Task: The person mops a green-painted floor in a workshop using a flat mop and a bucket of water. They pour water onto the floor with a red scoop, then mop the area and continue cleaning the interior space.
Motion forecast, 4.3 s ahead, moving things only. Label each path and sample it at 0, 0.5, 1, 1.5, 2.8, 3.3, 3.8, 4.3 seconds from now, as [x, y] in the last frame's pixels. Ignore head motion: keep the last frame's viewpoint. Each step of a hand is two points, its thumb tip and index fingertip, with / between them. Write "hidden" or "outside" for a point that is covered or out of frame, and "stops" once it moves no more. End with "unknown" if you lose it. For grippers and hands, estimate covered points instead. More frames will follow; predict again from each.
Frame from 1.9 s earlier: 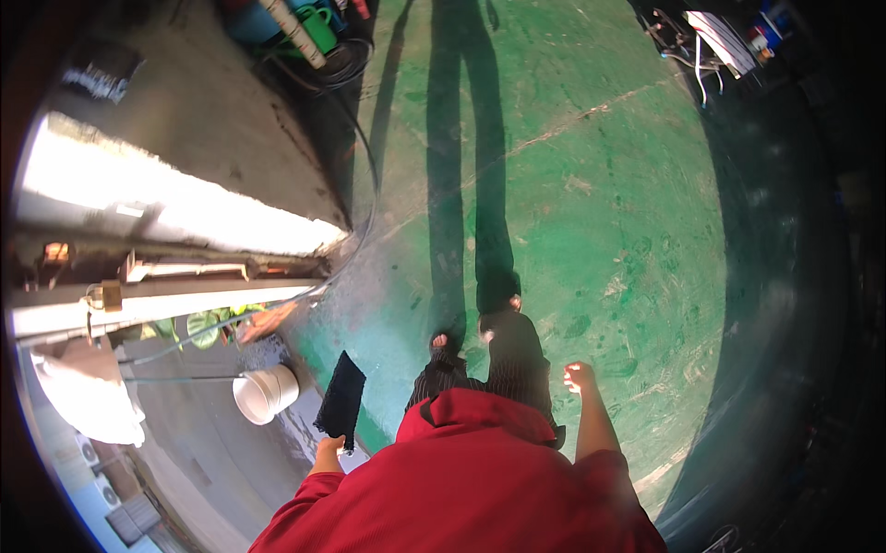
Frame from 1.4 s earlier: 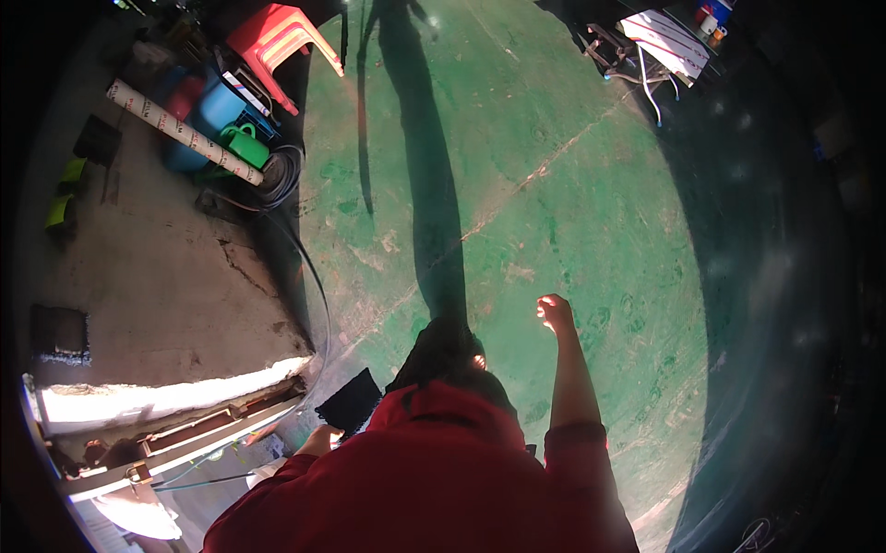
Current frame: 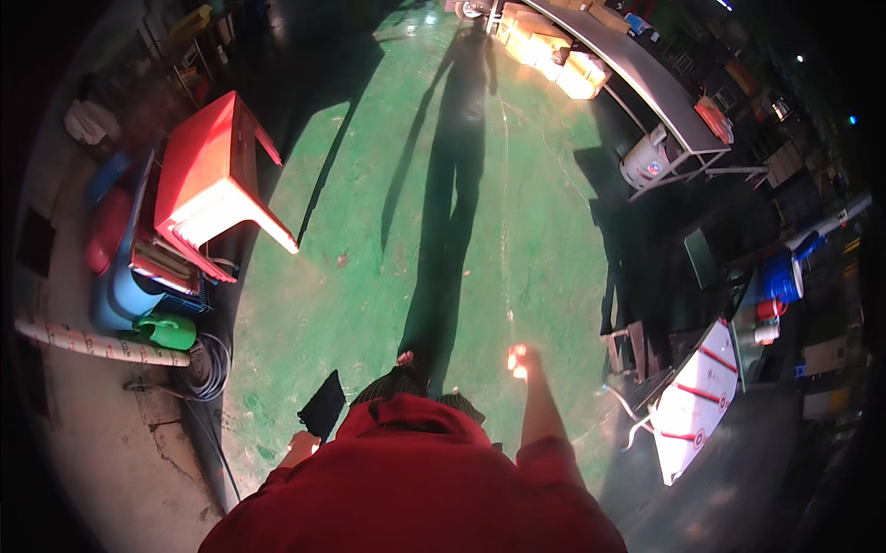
flat mop with metal pole and blue grip: [321, 409] [283, 296] [268, 119] outside outside outside outside outside
left hand: [324, 432]/[311, 433] [337, 249]/[326, 252] [377, 103]/[372, 102] [442, 27]/[441, 25] outside outside outside outside
right hand: [521, 358]/[522, 357] [560, 272]/[560, 274] outside outside outside outside outside outside

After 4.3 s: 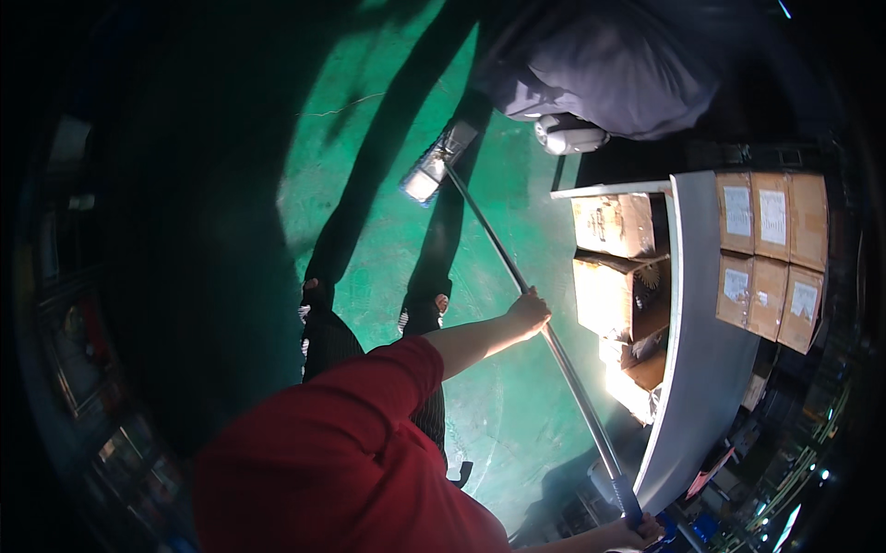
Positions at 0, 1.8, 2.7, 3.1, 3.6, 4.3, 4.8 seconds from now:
flat mop with metal pole and blue grip: [545, 332] [184, 342] [82, 359] [91, 356] [98, 370] [128, 436] [131, 452]
left hand: [535, 325]/[534, 319] [239, 388]/[236, 382] [98, 346]/[95, 344] [107, 341]/[105, 340] [110, 355]/[106, 350] [139, 426]/[136, 423] [146, 440]/[143, 438]
right hand: [665, 533]/[647, 536] [191, 469]/[190, 462] [57, 346]/[63, 351] [59, 366]/[66, 369] [60, 401]/[68, 408] [86, 417]/[91, 423] [94, 440]/[99, 441]

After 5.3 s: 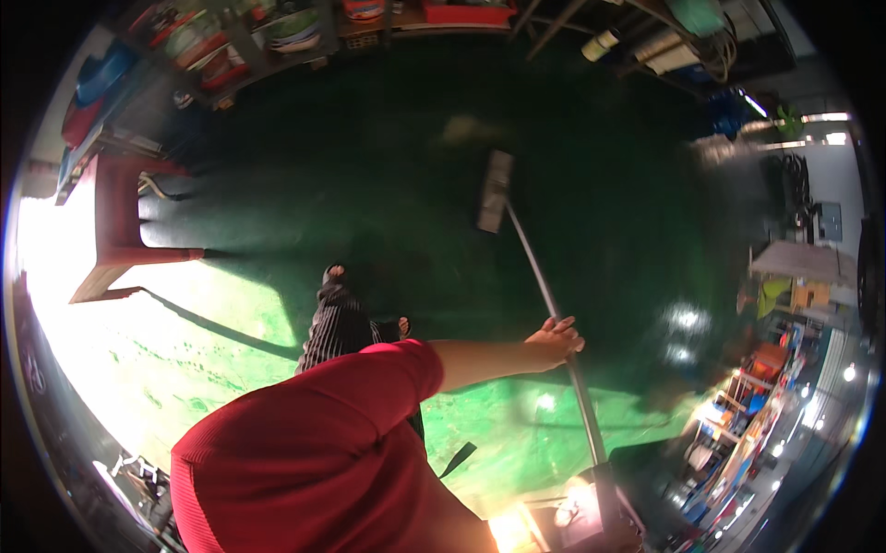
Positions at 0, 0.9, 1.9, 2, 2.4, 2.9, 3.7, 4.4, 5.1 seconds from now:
flat mop with metal pole and blue grip: [556, 318] [291, 306] [490, 520] [496, 517] [429, 532] [244, 438] outside [377, 544] [254, 496]
left hand: [562, 359]/[575, 347] [311, 292]/[311, 282] [494, 487]/[499, 481] [501, 487]/[506, 479] [444, 523]/[447, 511] [251, 396]/[250, 387] [482, 549]/[488, 545] [396, 552]/[397, 546] [241, 455]/[238, 446]
right hand: [634, 545]/[615, 551] [421, 476]/[401, 466] outside outside outside [307, 531]/[307, 533] outside outside [301, 552]/outside

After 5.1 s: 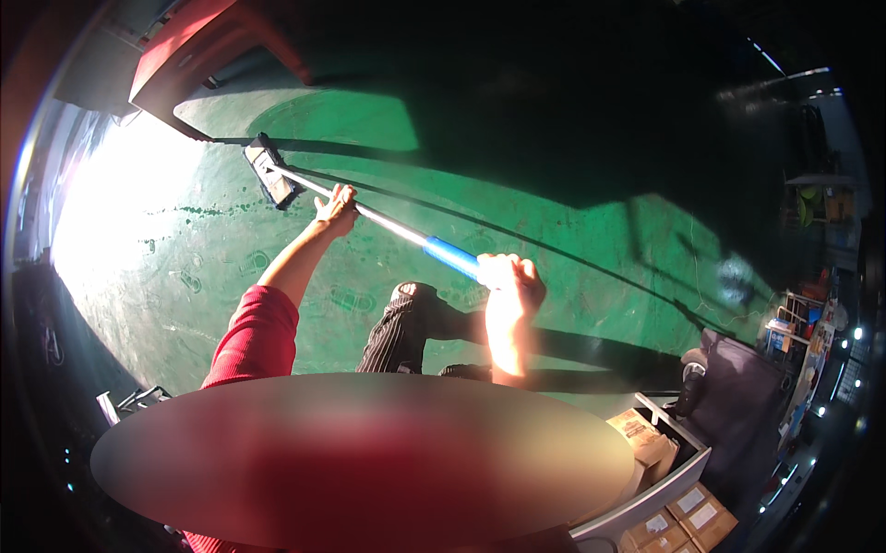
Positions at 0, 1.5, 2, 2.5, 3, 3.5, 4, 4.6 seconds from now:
flat mop with metal pole and blue grip: [385, 223] [637, 454] [401, 401] [508, 495] [606, 536] [581, 535] outside [460, 551]
left hand: [353, 214]/[354, 195] [622, 435]/[629, 427] [375, 365]/[372, 353] [496, 478]/[507, 459] [597, 514]/[607, 508] [573, 507]/[583, 505] [499, 541]/[505, 542] [474, 511]/[475, 511]
right hand: [508, 261]/[503, 274] outside [520, 466]/[509, 474] outside outside outside outside outside

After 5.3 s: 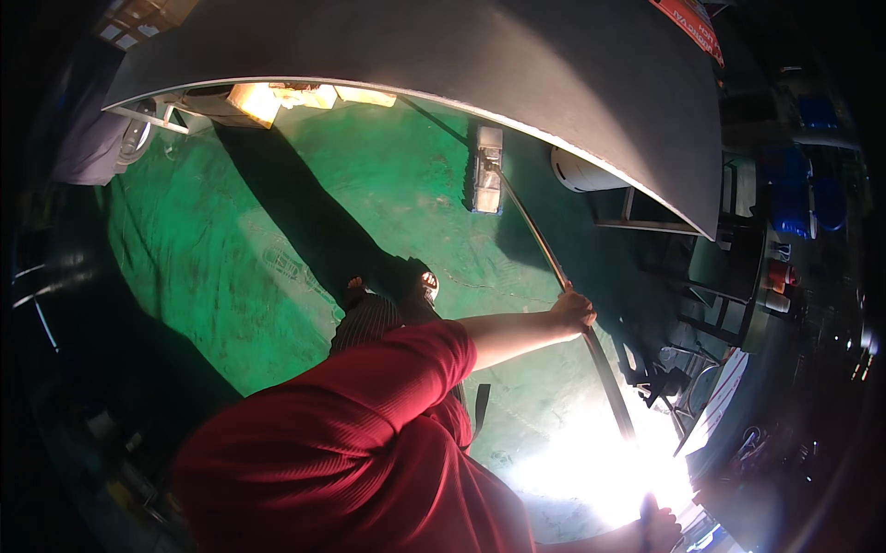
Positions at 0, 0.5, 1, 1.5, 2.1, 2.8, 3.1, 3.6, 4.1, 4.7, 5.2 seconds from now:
flat mop with metal pole and blue grip: [588, 335] [419, 277] [449, 297] [644, 395] [590, 404] [323, 349] [484, 349] [642, 408] [542, 422] [527, 463] [680, 444]
left hand: [576, 322]/[574, 321] [414, 267]/[415, 262] [439, 269]/[426, 271] [634, 377]/[625, 367] [579, 402]/[579, 393] [314, 311]/[288, 306] [481, 335]/[474, 322] [677, 453]/[674, 450] [577, 429]/[578, 426] [510, 432]/[506, 422] [679, 437]/[685, 430]
right hand: [687, 530]/[676, 535] [590, 419]/[584, 424] [626, 437]/[613, 451] [689, 545]/[685, 546] [700, 529]/[689, 533] [395, 387]/[398, 393] [612, 406]/[603, 408] [730, 534]/[720, 538] [691, 478]/[684, 480] [624, 485]/[618, 484] [714, 501]/[712, 499]

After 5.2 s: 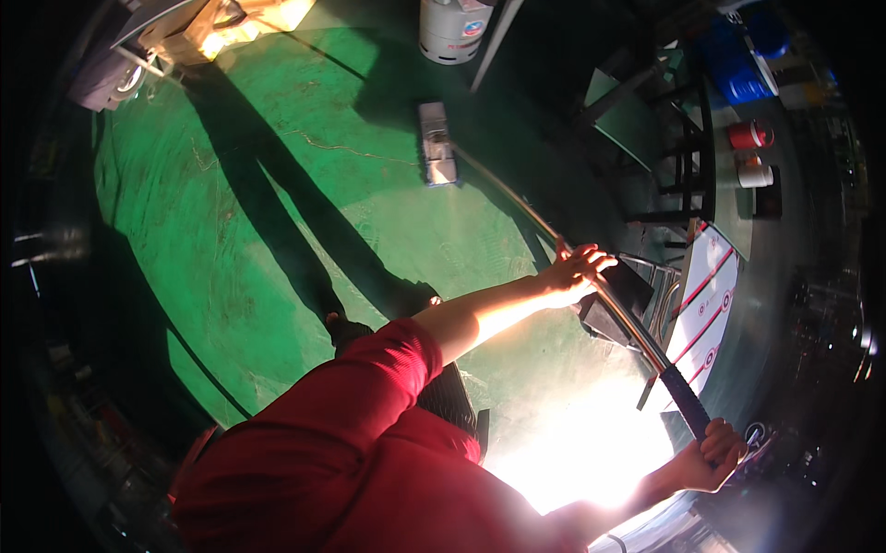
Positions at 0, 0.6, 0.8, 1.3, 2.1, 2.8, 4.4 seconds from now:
flat mop with metal pole and blue grip: [588, 276] [529, 347] [377, 375] [288, 408] [667, 415] [363, 497] [643, 457]
left hand: [596, 286]/[607, 267] [584, 386]/[580, 371] [418, 368]/[407, 361] [302, 375]/[295, 370] [674, 387]/[670, 383] [407, 484]/[399, 479] [635, 425]/[640, 417]
right hand: [727, 441]/[722, 435] [738, 543]/[722, 545] [644, 538]/[626, 538] [371, 472]/[378, 469] [718, 528]/[709, 530] outside [672, 535]/[670, 537]

